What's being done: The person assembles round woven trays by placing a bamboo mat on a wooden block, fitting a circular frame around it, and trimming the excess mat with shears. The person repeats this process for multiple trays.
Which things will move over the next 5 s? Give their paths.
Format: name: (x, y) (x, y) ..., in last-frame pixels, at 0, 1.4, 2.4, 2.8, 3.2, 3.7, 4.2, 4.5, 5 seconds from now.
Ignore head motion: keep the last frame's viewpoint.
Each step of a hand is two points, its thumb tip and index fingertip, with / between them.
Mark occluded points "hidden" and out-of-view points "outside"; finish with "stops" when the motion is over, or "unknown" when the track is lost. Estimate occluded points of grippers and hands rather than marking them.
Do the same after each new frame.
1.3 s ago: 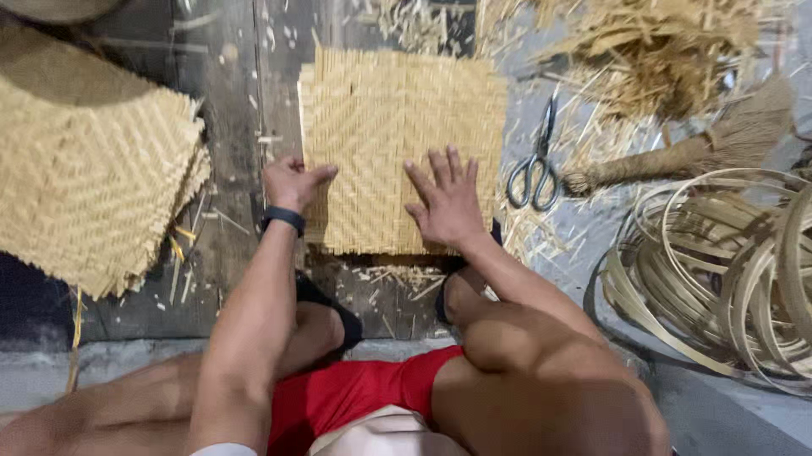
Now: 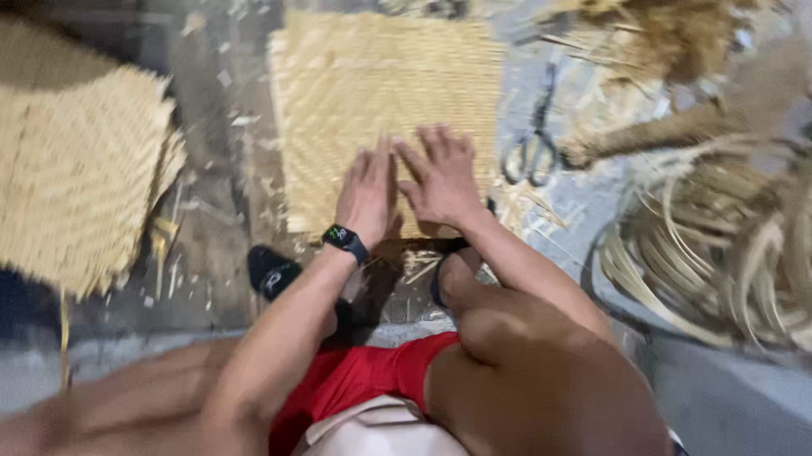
square woven bamboo mat: (387, 127) (395, 170) (391, 150) stops
thin bamboo hoop: hidden outside hidden hidden outside outside (394, 45) (396, 59) (391, 131)
left hand: (373, 187)/(372, 138) (377, 222)/(370, 159) (396, 198)/(391, 131) (431, 168)/(395, 103) (303, 61)/(326, 25) outside (186, 30)/(221, 69) (200, 36)/(229, 60) (297, 137)/(290, 126)
right hand: (400, 187)/(400, 141) outside unknown

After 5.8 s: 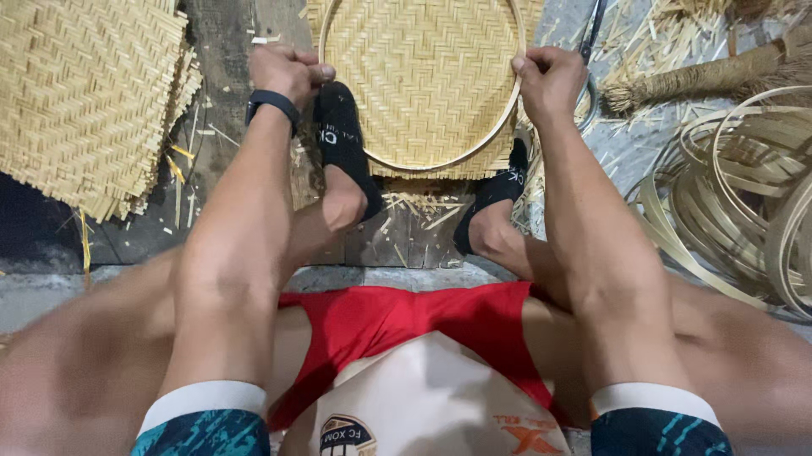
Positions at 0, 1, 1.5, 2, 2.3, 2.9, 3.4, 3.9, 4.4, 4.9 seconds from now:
square woven bamboo mat: (421, 66) (421, 66) (432, 57) (433, 26) (432, 26) (428, 50) (432, 49) (428, 36) (417, 42) (410, 35)
thin bamboo hoop: (421, 66) (427, 80) (429, 87) (424, 63) (423, 72) (416, 82) (419, 80) (420, 71) (423, 68) (421, 32)
right hand: (520, 58)/(525, 54) (418, 173)/(420, 89) (386, 186)/(382, 124) (442, 21)/outside outside outside/(489, 33) outside/(486, 20) outside outside (646, 56)/(662, 42)

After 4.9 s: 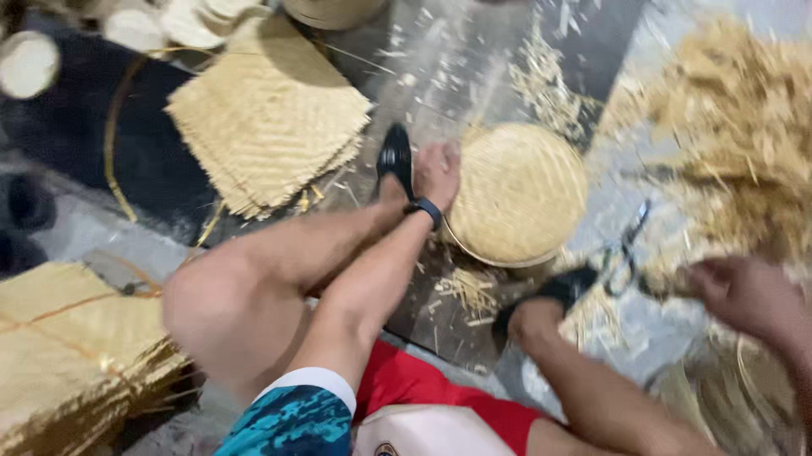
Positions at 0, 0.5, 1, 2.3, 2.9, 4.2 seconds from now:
square woven bamboo mat: (515, 194) (515, 198) (530, 194) (505, 225) (497, 216) (489, 229)
thin bamboo hoop: (515, 196) (516, 199) (531, 194) (506, 224) (499, 215) (489, 229)
round wooden block: hidden hidden (531, 194) (506, 224) (499, 215) (489, 229)
dark metal shears: (623, 253) (623, 253) (623, 253) (623, 253) (623, 267) (610, 241)
left hand: (459, 148)/(445, 138) (443, 136)/(447, 160) (461, 148)/(448, 155) (551, 238)/(512, 190) (523, 259)/(533, 202) (484, 276)/(526, 239)
right hand: (680, 270)/(694, 266) (575, 208)/(583, 204) (573, 194)/(594, 177) (600, 282)/(634, 285) (581, 295)/(590, 300) (573, 258)/(593, 259)

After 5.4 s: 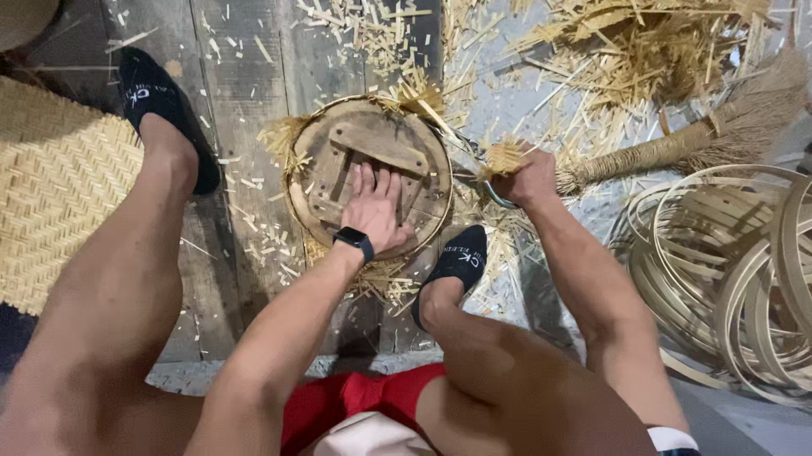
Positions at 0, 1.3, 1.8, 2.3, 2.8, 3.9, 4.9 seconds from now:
dark metal shears: (482, 168) (460, 151) (462, 155) (469, 161) (472, 165) (437, 142) (439, 144)
left hand: (407, 227)/(391, 171) (417, 201)/(375, 143) (406, 229)/(393, 157) (384, 245)/(408, 183) (402, 217)/(379, 168) (394, 243)/(392, 187) (351, 255)/(383, 218)
right hand: (484, 161)/(496, 157) (475, 162)/(489, 152) (477, 160)/(486, 155) (481, 163)/(491, 156) (473, 161)/(487, 152) (463, 157)/(471, 148) (444, 154)/(467, 148)

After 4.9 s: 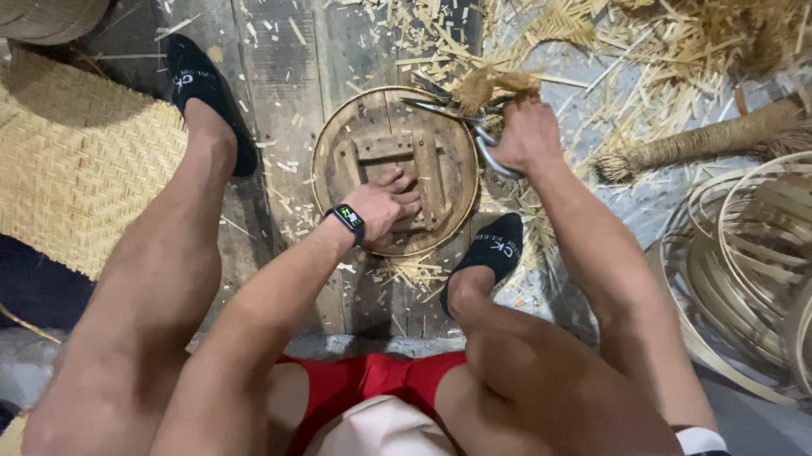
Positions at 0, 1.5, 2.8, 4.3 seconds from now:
thin bamboo hoop: (395, 171) (389, 177) (421, 119) (409, 121)
round wooden block: (395, 171) (390, 178) (420, 122) (405, 125)
dark metal shears: (476, 124) (520, 138) stops
left hand: (384, 239)/(417, 202) (386, 98)/(374, 105) (361, 164)/(358, 177) outside
right hand: (485, 136)/(510, 129) (471, 185)/(477, 188) (498, 145)/(503, 154) (545, 172)/(545, 184)

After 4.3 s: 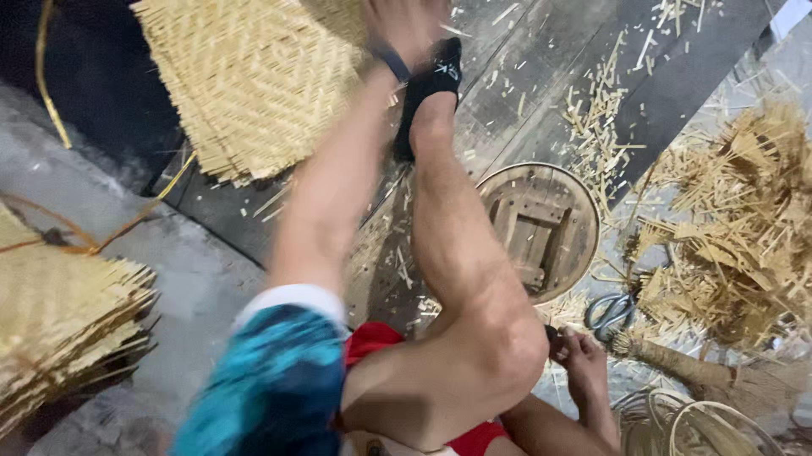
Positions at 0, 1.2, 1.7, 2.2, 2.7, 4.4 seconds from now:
square woven bamboo mat: hidden hidden hidden (478, 216) (589, 25) hidden
thin bamboo hoop: (528, 233) (528, 233) (517, 239) (480, 214) (589, 25) hidden
round wooden block: (528, 234) (528, 234) (523, 242) (644, 307) (654, 323) (533, 242)
square woven bamboo mat: (251, 70) (251, 70) (251, 70) (251, 70) (251, 70) (361, 143)
left hand: (458, 17)/outside (426, 62)/(406, 72) (473, 194)/(455, 189) (413, 184)/(409, 179) (499, 118)/(483, 78) (405, 114)/(407, 108)
right hand: (567, 327)/(557, 333) (562, 300)/(558, 303) (483, 218)/(498, 213) (645, 331)/(643, 318) (649, 344)/(651, 319) (551, 312)/(525, 312)

